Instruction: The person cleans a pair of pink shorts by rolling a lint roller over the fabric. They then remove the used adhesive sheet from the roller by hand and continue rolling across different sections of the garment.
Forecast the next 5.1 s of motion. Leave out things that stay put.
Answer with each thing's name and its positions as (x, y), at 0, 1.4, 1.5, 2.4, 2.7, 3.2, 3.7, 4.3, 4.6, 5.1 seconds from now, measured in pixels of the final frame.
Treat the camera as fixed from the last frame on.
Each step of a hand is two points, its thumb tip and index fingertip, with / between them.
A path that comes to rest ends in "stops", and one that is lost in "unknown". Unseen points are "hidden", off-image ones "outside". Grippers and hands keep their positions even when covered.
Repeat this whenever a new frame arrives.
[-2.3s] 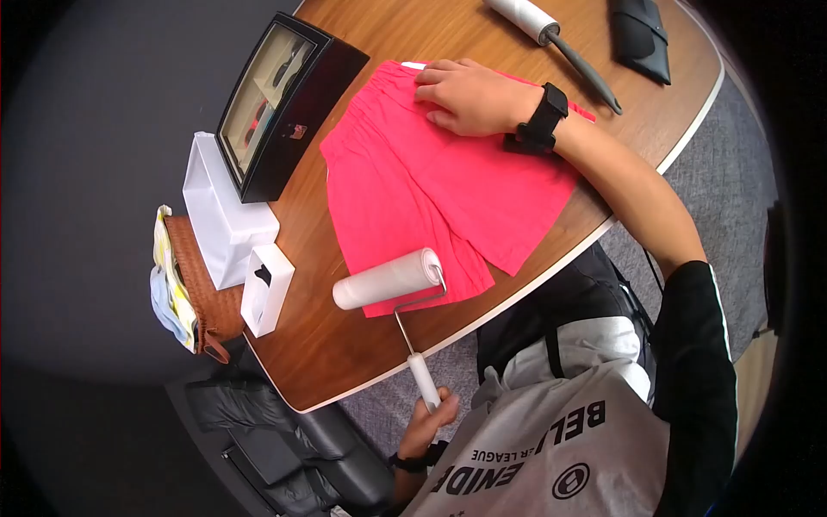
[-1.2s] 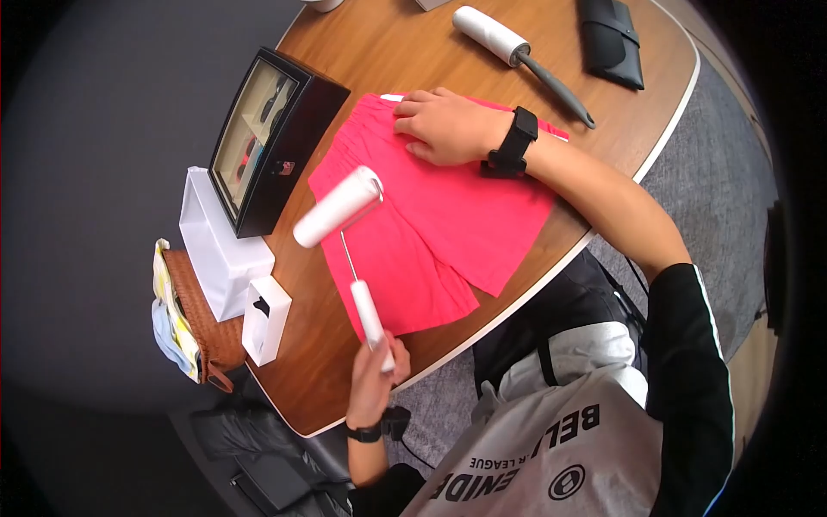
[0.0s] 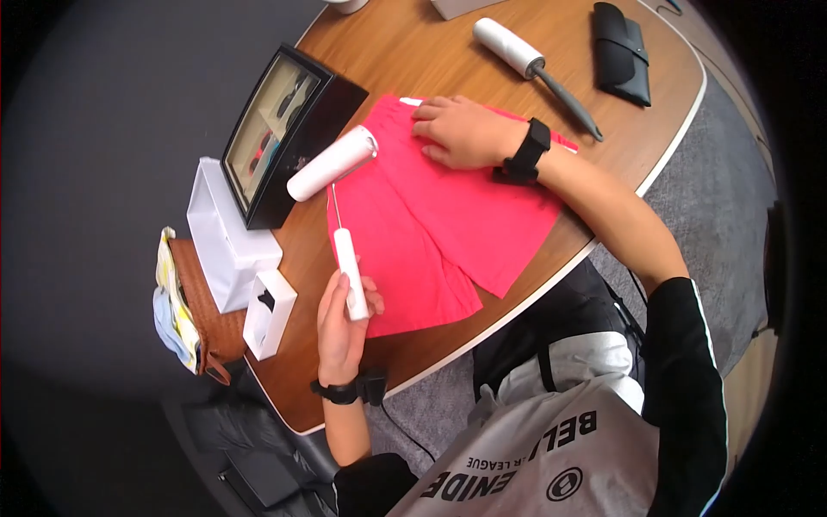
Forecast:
large white-handled lint roller: (332, 164) (395, 282) (393, 278) (401, 294) (401, 296) (424, 290) (418, 268) (386, 172) (383, 161) (394, 206)
left hand: (341, 278)/(361, 264) (455, 410)/(459, 391) (454, 407)/(457, 387) (454, 424)/(458, 405) (452, 426)/(455, 406) (456, 425)/(463, 407) (444, 419)/(451, 394) (390, 322)/(391, 288) (384, 307)/(380, 270) (399, 360)/(393, 321)

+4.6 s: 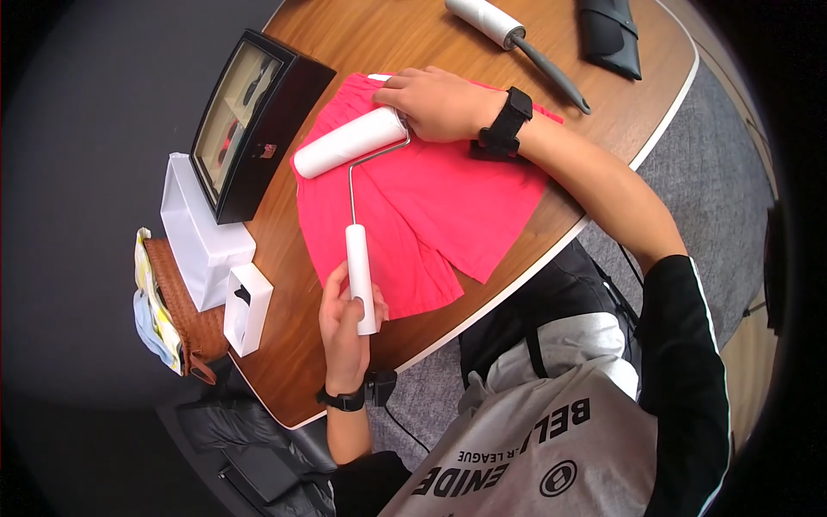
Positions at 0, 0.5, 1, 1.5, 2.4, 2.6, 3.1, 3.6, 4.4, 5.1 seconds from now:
large white-handled lint roller: (350, 142) (365, 190) (377, 253) (368, 207) (365, 240) (371, 256) (356, 207) (340, 150) (336, 138) (368, 268)
left hand: (359, 299)/(353, 259) (378, 354)/(370, 312) (379, 413)/(383, 362) (381, 358)/(381, 327) (386, 385)/(388, 362) (391, 395)/(395, 373) (385, 349)/(386, 329) (346, 290)/(348, 267) (342, 273)/(343, 253) (398, 392)/(401, 390)

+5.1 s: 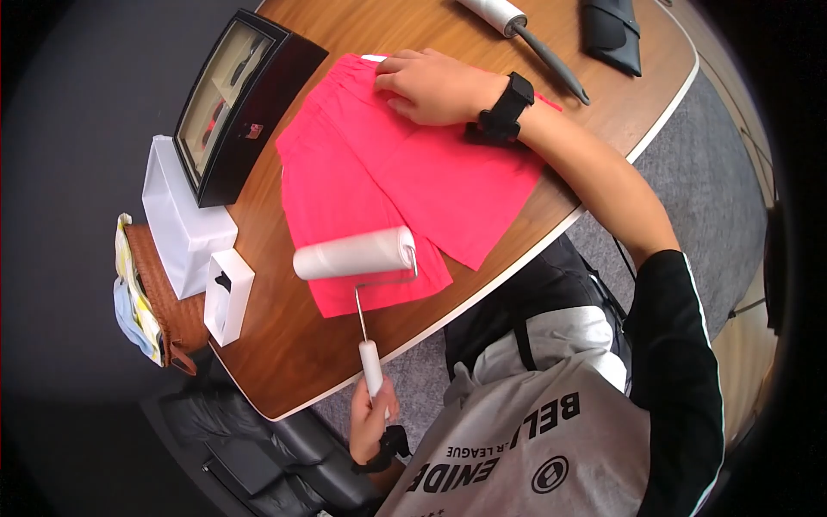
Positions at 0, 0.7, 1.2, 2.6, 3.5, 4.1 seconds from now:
large white-handled lint roller: (354, 253) (349, 231) (324, 121) (340, 199) (309, 100) (314, 119)
left hand: (385, 382)/(388, 381) (379, 363)/(382, 355) (346, 264)/(337, 235) (379, 353)/(383, 343) (310, 232)/(313, 207) (332, 259)/(337, 235)

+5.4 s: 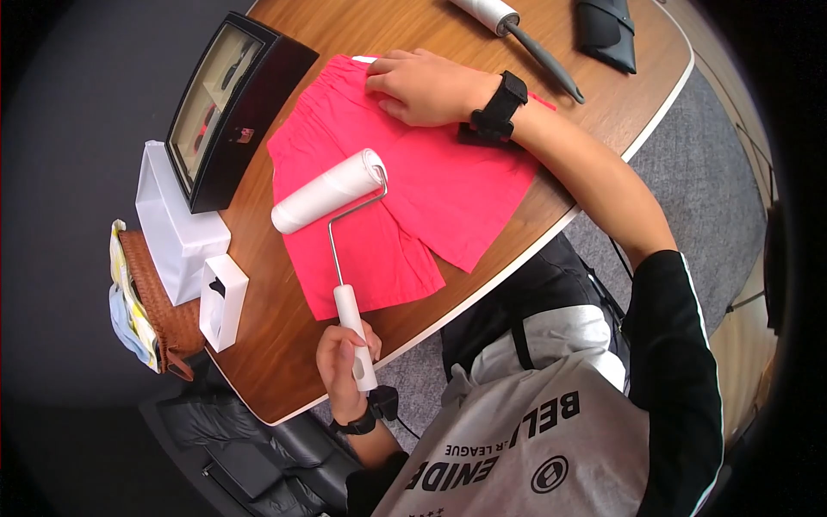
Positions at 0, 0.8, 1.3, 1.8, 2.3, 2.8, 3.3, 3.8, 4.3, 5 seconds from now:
large white-handled lint roller: (328, 191) (326, 185) (331, 198) (330, 193) (322, 176) (321, 174) (311, 177) (284, 191) (392, 159) (389, 184)
left hand: (343, 343)/(359, 344) (357, 334)/(371, 327) (363, 340)/(374, 347) (363, 336)/(375, 341) (361, 324)/(361, 293) (354, 313)/(331, 288) (359, 314)/(336, 287) (369, 321)/(341, 295) (447, 348)/(419, 309) (342, 352)/(309, 334)
right hand: (390, 103)/(373, 90) (389, 103)/(373, 89) (390, 102)/(374, 89) (386, 103)/(376, 91) (392, 104)/(374, 90) (391, 108)/(376, 92) (353, 77)/(336, 59) (404, 338)/(387, 308) (449, 272)/(443, 229) (483, 280)/(470, 228)

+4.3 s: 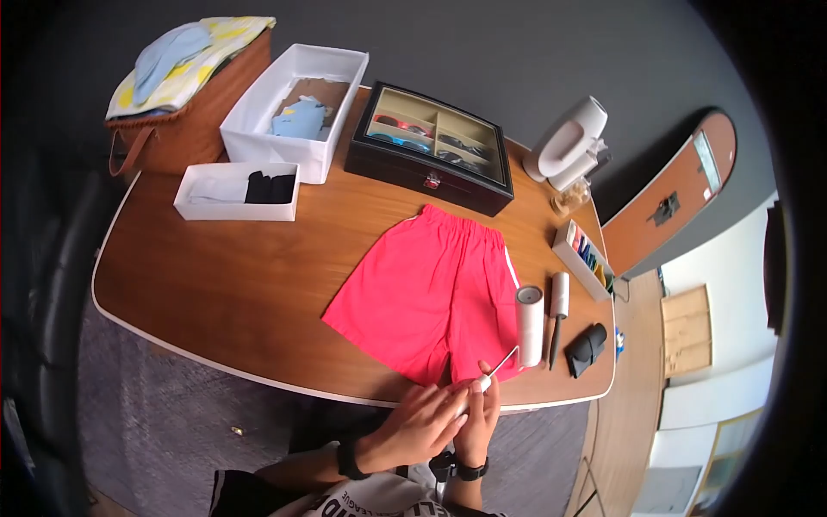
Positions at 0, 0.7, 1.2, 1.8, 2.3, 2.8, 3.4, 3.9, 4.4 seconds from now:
large white-handled lint roller: (530, 326) (486, 322) (468, 295) (464, 275) (464, 265) (463, 263) (459, 245) (454, 232) (452, 227)
left hand: (456, 418)/(464, 387) (338, 364)/(327, 325) (365, 298)/(365, 267) (384, 266)/(393, 238) (387, 268)/(393, 229) (385, 268)/(392, 229) (384, 268)/(391, 218) unknown
right hand: (476, 383)/(482, 363) (467, 401)/(483, 373) (467, 387)/(482, 358) (486, 368)/(491, 344) (488, 353)/(492, 337) (508, 364)/(506, 351) (486, 352)/(495, 342) (476, 339)/(483, 328) (476, 346)/(486, 331)

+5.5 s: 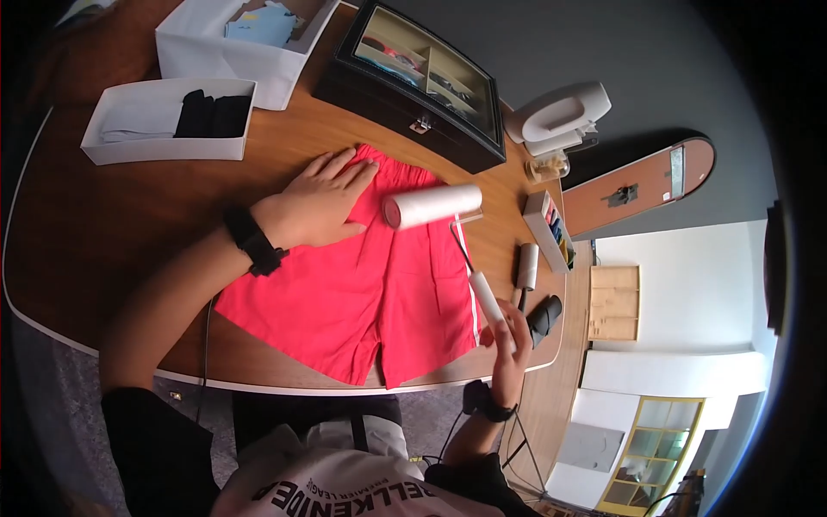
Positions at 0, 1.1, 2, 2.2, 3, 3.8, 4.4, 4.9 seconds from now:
large white-handled lint roller: (433, 206) (420, 163) (474, 312) (479, 327) (459, 233) (457, 313) (454, 220) (457, 316)
right hand: (499, 321)/(495, 304) (465, 291)/(459, 281) (555, 389)/(541, 381) (555, 394)/(540, 387) (445, 350)/(469, 324) (547, 415)/(531, 390) (487, 349)/(497, 334) (563, 423)/(556, 403)

